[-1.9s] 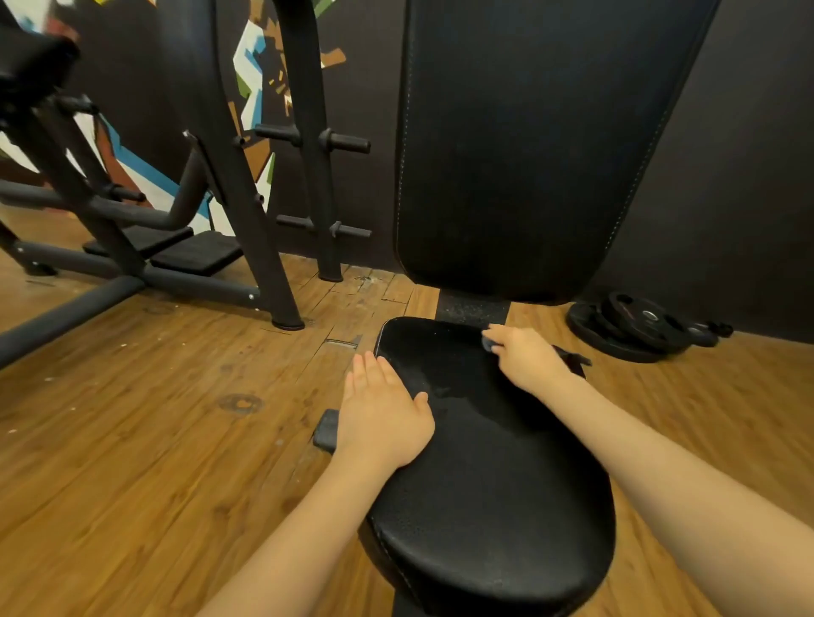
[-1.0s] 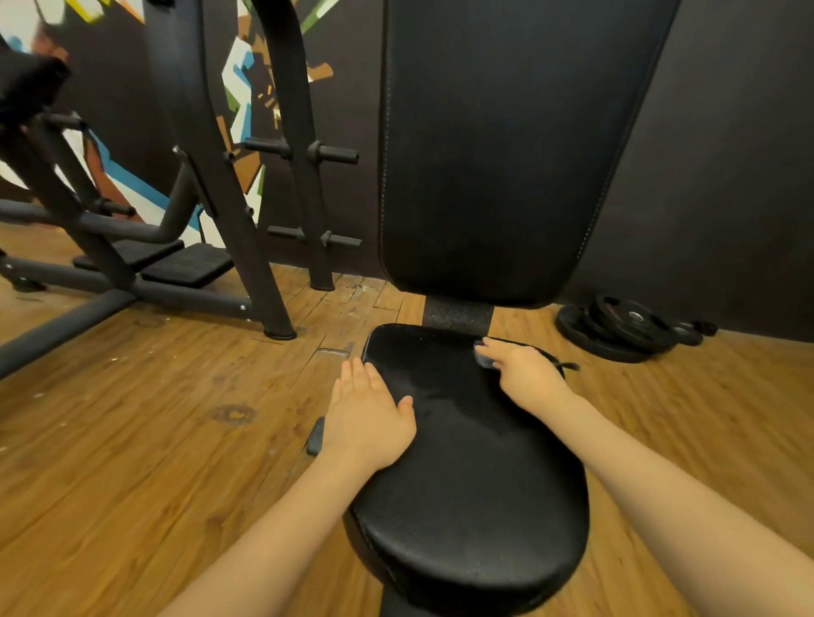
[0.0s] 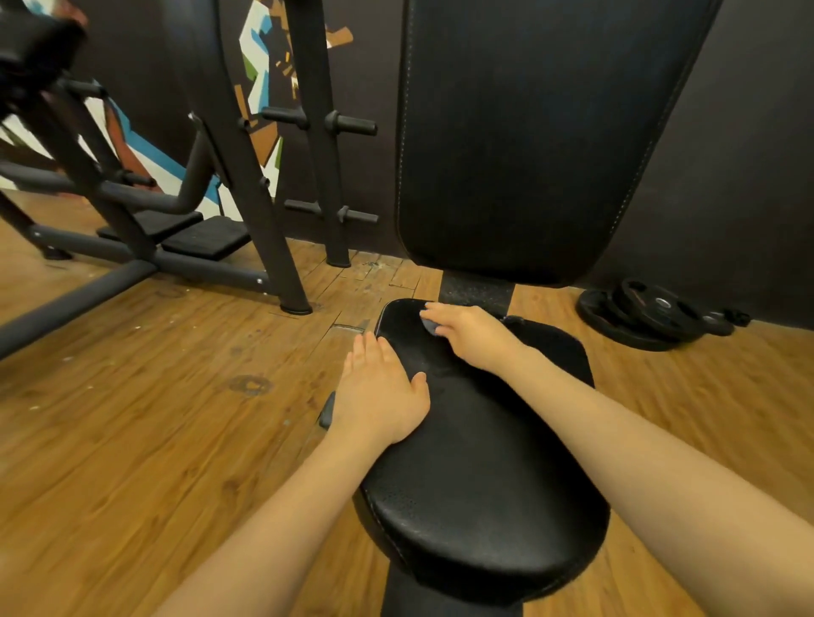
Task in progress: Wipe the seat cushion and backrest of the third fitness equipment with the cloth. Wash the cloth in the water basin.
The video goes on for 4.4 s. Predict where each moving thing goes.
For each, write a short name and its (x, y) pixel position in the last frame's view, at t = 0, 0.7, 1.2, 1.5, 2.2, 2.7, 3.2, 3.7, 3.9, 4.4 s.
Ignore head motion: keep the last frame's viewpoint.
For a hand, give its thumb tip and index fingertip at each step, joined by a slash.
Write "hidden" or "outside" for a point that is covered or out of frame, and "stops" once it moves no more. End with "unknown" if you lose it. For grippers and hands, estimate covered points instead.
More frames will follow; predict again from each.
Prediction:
dark gray cloth: (432, 323) (393, 342) (455, 334) (477, 340) hidden hidden hidden hidden hidden hidden
left hand: (419, 365)/(377, 325) (412, 375)/(364, 334) (416, 356)/(363, 333) (400, 352)/(362, 318) unknown
right hand: (435, 327)/(418, 306) (404, 342)/(376, 323) (472, 340)/(440, 311) (507, 340)/(468, 307) unknown

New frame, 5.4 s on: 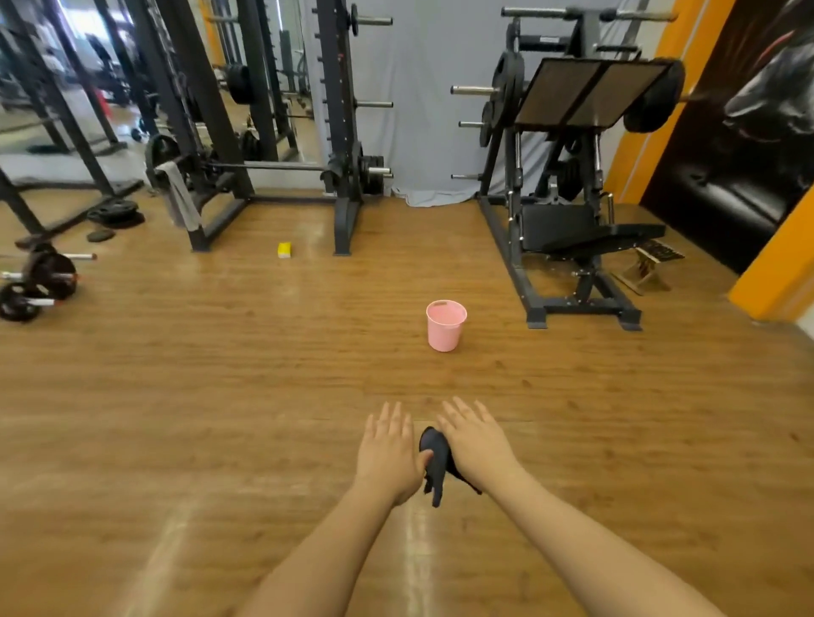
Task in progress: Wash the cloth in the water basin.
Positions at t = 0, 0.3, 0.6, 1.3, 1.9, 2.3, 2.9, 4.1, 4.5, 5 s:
dark gray cloth: (436, 458) (445, 344) (450, 274) (466, 207) (464, 182) (461, 163) (462, 147) (473, 146) (469, 145) (462, 180)
left hand: (430, 442)/(406, 404) (441, 328)/(427, 306) (451, 265)/(441, 247) (468, 203)/(467, 204) (452, 180)/(450, 182) (445, 155)/(446, 156) (442, 129)/(445, 133) (467, 135)/(465, 132) (462, 138)/(458, 138) (454, 175)/(456, 174)
right hand: (447, 437)/(434, 403) (451, 327)/(442, 310) (458, 264)/(453, 252) (470, 199)/(468, 204) (473, 178)/(475, 176) (479, 159)/(478, 161) (483, 145)/(479, 144) (472, 133)/(467, 134) (476, 134)/(471, 133) (468, 181)/(465, 179)

